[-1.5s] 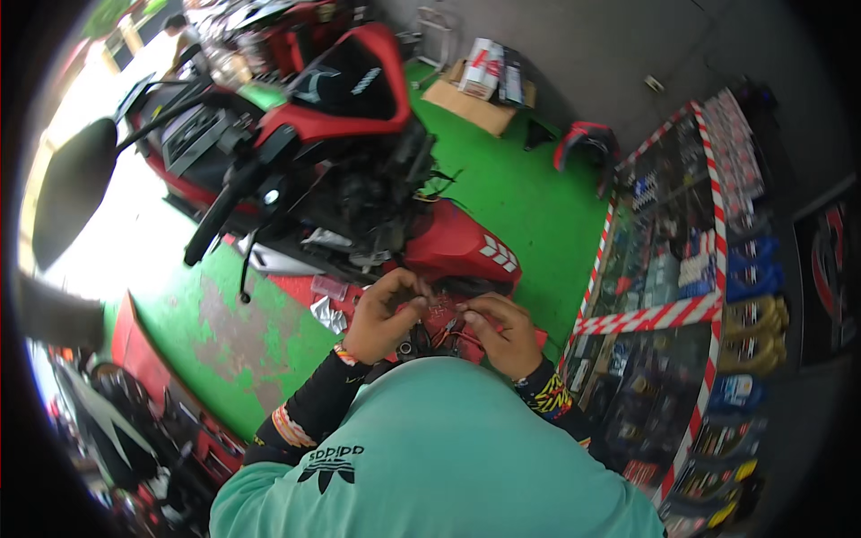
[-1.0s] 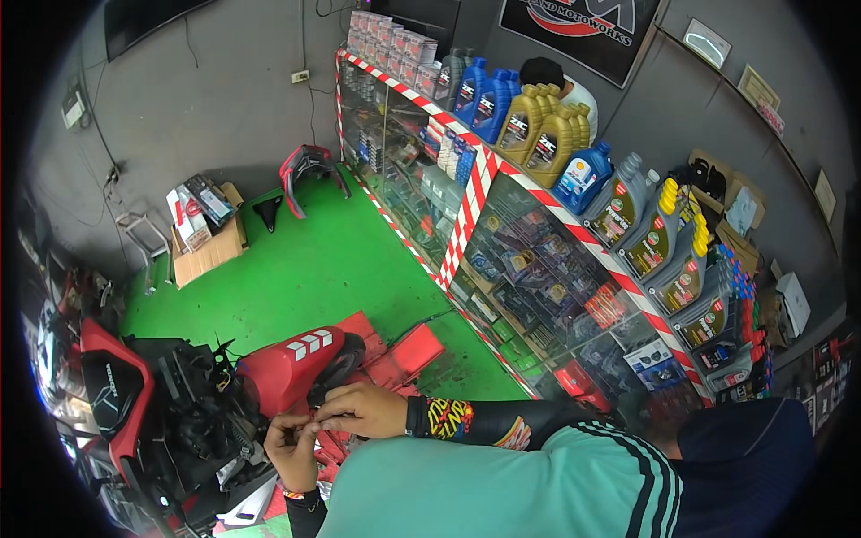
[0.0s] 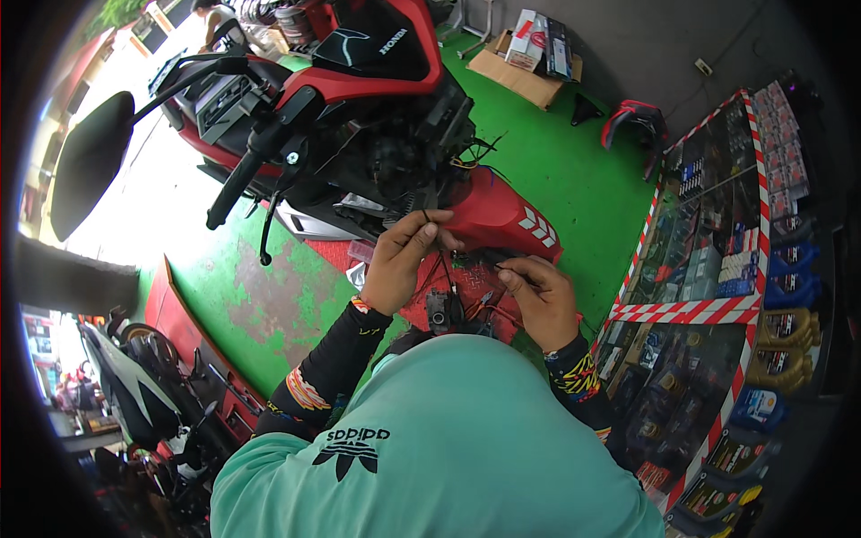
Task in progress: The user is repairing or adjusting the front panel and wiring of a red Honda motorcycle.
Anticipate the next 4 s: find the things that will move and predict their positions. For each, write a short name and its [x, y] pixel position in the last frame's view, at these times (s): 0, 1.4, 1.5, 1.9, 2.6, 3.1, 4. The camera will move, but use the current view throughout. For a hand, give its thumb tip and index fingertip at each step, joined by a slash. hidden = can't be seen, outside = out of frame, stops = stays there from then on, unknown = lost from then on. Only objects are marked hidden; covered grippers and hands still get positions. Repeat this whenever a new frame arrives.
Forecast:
black cable tie: [492, 266] [447, 122] [446, 119] [454, 137] [463, 142] [468, 144] [446, 110]
left hand: [431, 228]/[450, 221] [403, 157]/[407, 144] [403, 153]/[409, 139] [413, 147]/[422, 139] [419, 149]/[430, 142] [413, 129]/[415, 124] [418, 115]/[418, 117]
right hand: [505, 273]/[504, 266] [492, 108]/[496, 104] [484, 102]/[491, 98] [472, 119]/[475, 115] [479, 133]/[482, 130] [484, 136]/[500, 130] [454, 111]/[455, 107]

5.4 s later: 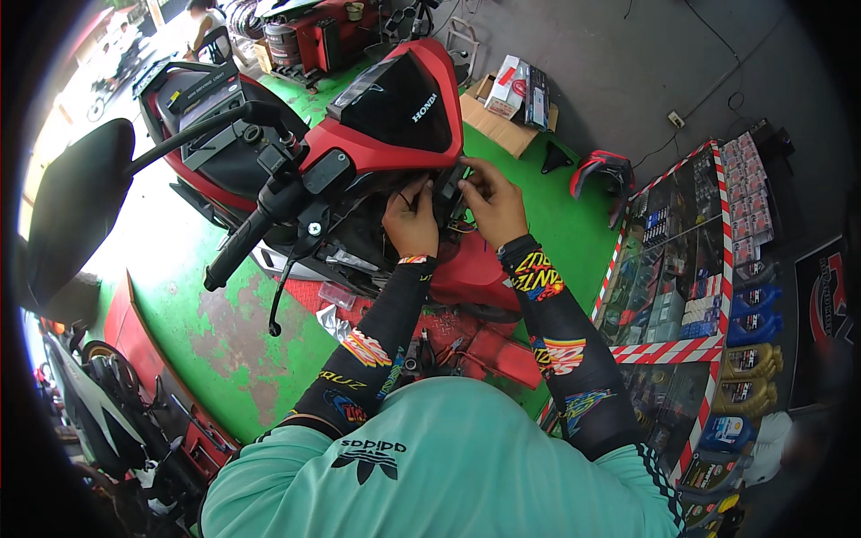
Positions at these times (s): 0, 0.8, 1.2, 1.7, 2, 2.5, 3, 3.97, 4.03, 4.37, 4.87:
black cable tie: [455, 175] [434, 232] [436, 237] [438, 236] [438, 232] [439, 232] [439, 233] [448, 196] [452, 190] stops
left hand: [428, 187]/[425, 177] [410, 234]/[410, 224] [420, 245]/[426, 234] stops
right hand: [463, 186]/[464, 171] [446, 241]/[447, 233] [445, 246]/[449, 237] [444, 246]/[446, 237] [447, 244]/[448, 237] [445, 243]/[446, 235] [444, 243]/[446, 235] [459, 199]/[459, 205] [462, 189]/[462, 196] [463, 189]/[464, 191] [451, 202]/[458, 194]

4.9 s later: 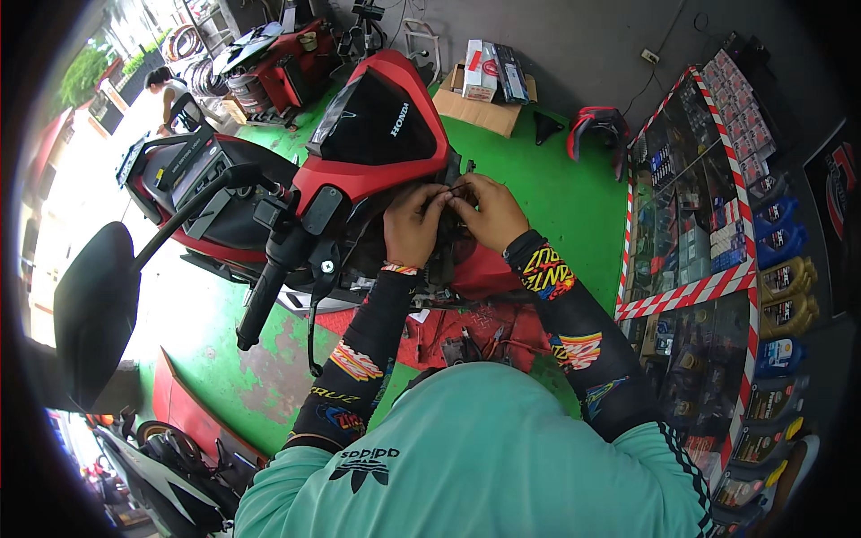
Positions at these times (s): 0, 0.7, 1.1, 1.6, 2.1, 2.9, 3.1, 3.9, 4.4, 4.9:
left hand: [442, 197]/[442, 190] [429, 218]/[418, 208] [432, 229]/[421, 219] [426, 203]/[414, 204] [429, 203]/[416, 188] stops
right hand: [453, 202]/[458, 192] [453, 188]/[457, 181] [453, 186]/[456, 179] [454, 185]/[456, 177] [455, 188]/[457, 180] [464, 196]/[467, 189] [463, 193]/[464, 189] [471, 195]/[471, 202] [479, 187]/[476, 195] [475, 199]/[471, 202]

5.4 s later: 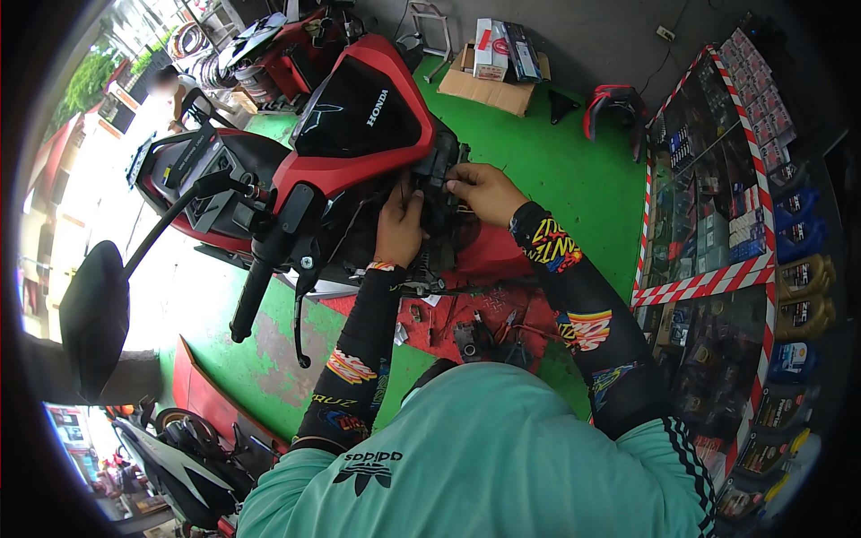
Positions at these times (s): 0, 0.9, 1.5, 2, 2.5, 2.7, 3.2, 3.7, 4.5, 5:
black cable tie: hidden hidden hidden hidden hidden hidden hidden [394, 279] [513, 313] [517, 310]
left hand: [420, 195]/[407, 170] [418, 194]/[404, 172] [419, 195]/[406, 173] [421, 194]/[410, 172] [423, 194]/[410, 170] [422, 195]/[407, 170] [422, 198]/[400, 176] [399, 275]/[420, 260] [515, 315]/[515, 301] [507, 312]/[508, 302]
right hand: [447, 190]/[446, 187] [452, 181]/[459, 180] [448, 181]/[460, 177] [458, 188]/[458, 198] [454, 180]/[453, 194] [455, 191]/[456, 203] [512, 245]/[513, 239] [556, 322]/[547, 310] [536, 335]/[530, 323] [532, 318]/[520, 313]

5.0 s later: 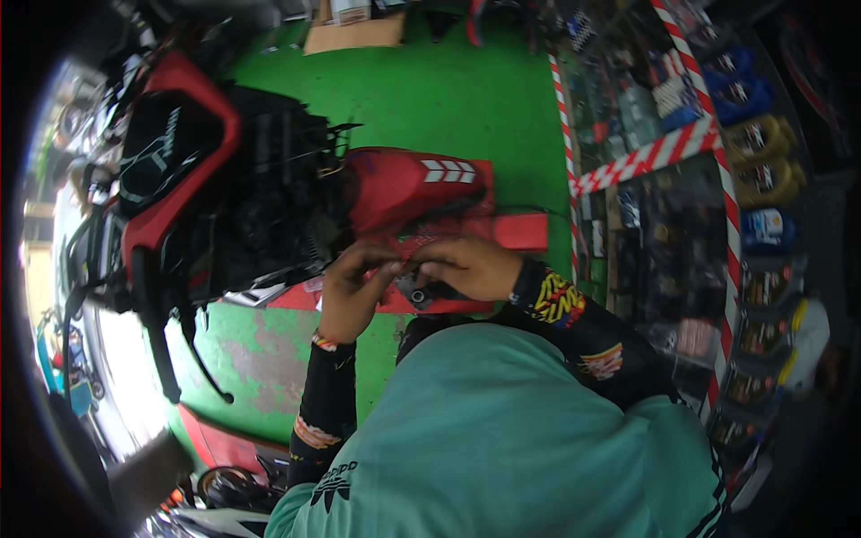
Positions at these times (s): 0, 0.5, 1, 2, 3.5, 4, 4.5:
black cable tie: [408, 262] [517, 221] [601, 170] [516, 25] [281, 130] [296, 158] [299, 157]
left hand: [396, 269]/[394, 258] [505, 229]/[500, 220] [597, 170]/[579, 158] [540, 47]/[530, 49] [293, 126]/[294, 137] [290, 139]/[298, 146] [295, 147]/[304, 149]
right hand: [427, 266]/[415, 263] [530, 244]/[525, 243] [615, 171]/[613, 170] [515, 21]/[512, 28] [249, 150]/[262, 176] [260, 173]/[278, 179] [278, 180]/[285, 184]

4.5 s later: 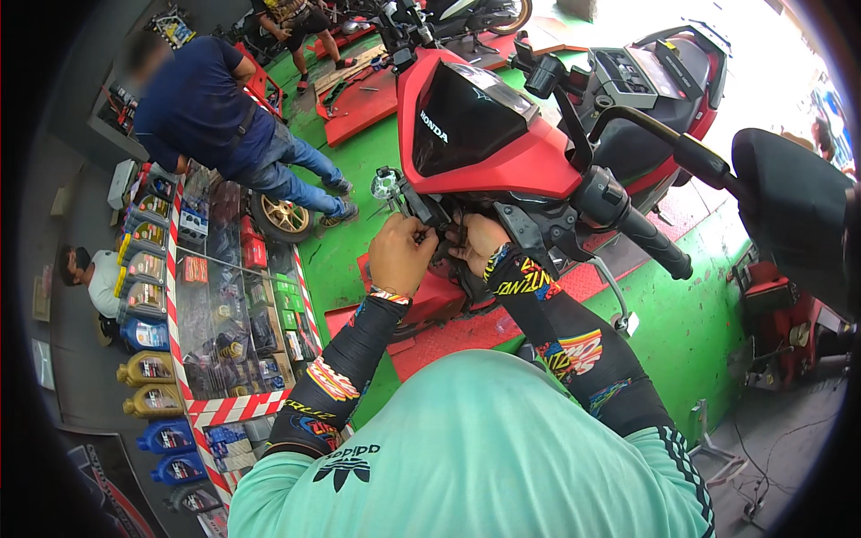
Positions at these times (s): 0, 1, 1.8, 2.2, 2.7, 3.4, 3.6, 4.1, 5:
black cable tie: [439, 237] [395, 218] [445, 206] stops
left hand: [429, 234]/[419, 235] [387, 218]/[385, 216] [434, 213]/[435, 203] [435, 212]/[436, 203] [438, 213]/[437, 207] [437, 212]/[438, 206] [434, 212]/[434, 208] [429, 208]/[431, 201] [433, 213]/[436, 208]
right hand: [461, 217]/[451, 217] [472, 209]/[471, 205] [456, 212]/[458, 206] stops

